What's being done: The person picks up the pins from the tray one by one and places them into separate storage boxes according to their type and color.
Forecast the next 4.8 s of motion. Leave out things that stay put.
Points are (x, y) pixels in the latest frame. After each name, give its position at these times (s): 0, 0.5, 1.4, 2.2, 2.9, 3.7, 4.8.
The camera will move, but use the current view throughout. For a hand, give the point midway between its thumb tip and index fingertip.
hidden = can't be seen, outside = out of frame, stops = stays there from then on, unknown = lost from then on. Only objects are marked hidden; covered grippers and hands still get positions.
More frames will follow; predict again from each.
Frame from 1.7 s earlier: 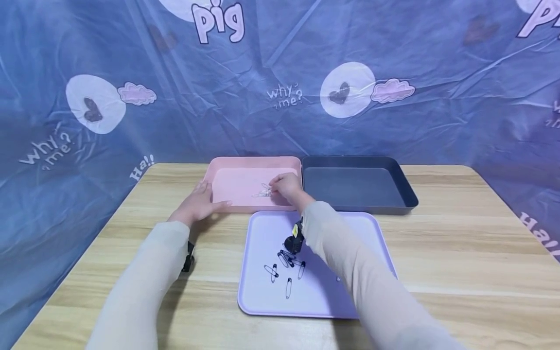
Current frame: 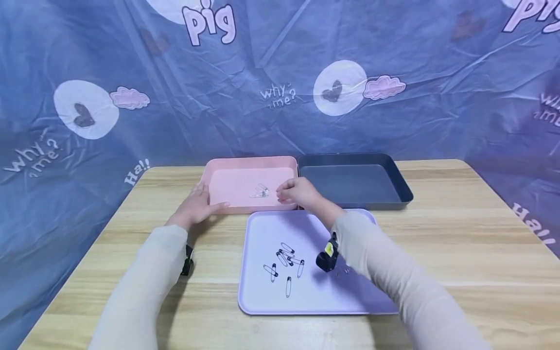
white safety pin: (347, 268) (347, 268) (347, 268) (347, 268) (349, 267) (344, 257) (306, 211)
right hand: (282, 193) (300, 209) (328, 238) (347, 258) (355, 271) (358, 260) (314, 213)

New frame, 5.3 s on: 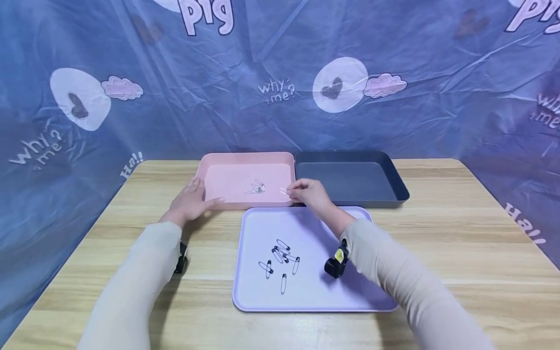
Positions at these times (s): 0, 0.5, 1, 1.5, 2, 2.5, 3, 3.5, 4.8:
white safety pin: (284, 191) (267, 184) (259, 184) stops
right hand: (293, 192) (275, 185) (267, 188) (264, 185) (263, 183) (271, 187) (283, 195) (299, 214) (337, 258)

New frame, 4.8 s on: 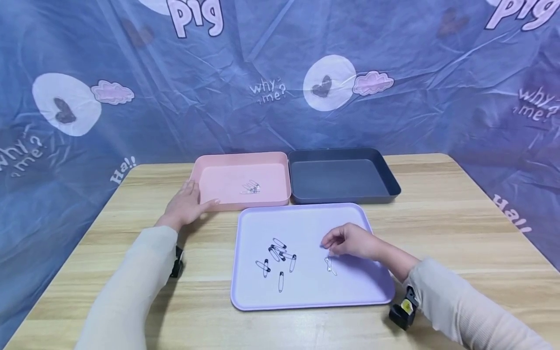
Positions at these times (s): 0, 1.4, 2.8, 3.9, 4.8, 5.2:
white safety pin: (328, 263) (331, 257) (336, 254) (314, 223) (284, 189) (270, 185)
right hand: (332, 253) (342, 261) (348, 253) (326, 221) (289, 181) (274, 176)

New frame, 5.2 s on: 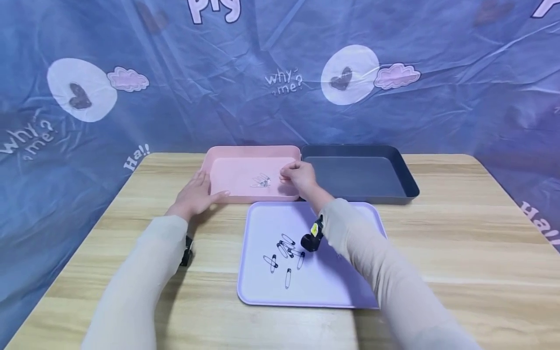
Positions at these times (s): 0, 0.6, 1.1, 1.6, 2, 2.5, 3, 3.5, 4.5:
white safety pin: (282, 180) (269, 179) stops
right hand: (286, 170) (276, 171) (277, 169) (282, 169) (295, 181) (308, 198) (324, 219) (341, 239) (351, 267)

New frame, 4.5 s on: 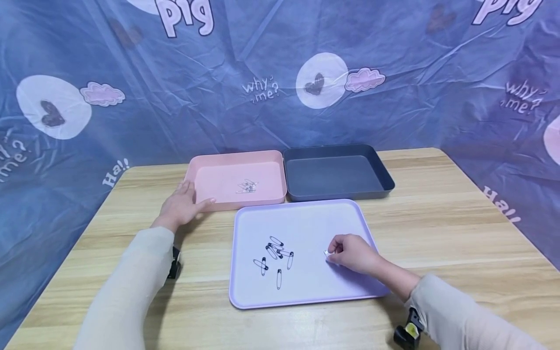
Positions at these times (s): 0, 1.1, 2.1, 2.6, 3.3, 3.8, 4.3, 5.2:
white safety pin: (329, 256) (325, 249) (282, 194) (263, 181) (253, 182) stops
right hand: (336, 260) (333, 253) (285, 198) (266, 182) (256, 183) (257, 182) unknown

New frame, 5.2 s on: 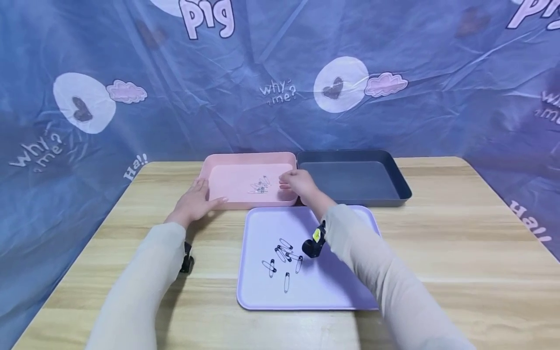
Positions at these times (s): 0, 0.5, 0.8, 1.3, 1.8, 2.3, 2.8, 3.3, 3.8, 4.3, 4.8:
right hand: (284, 178) (301, 180) (315, 180) (346, 179) (375, 183) (397, 180) stops

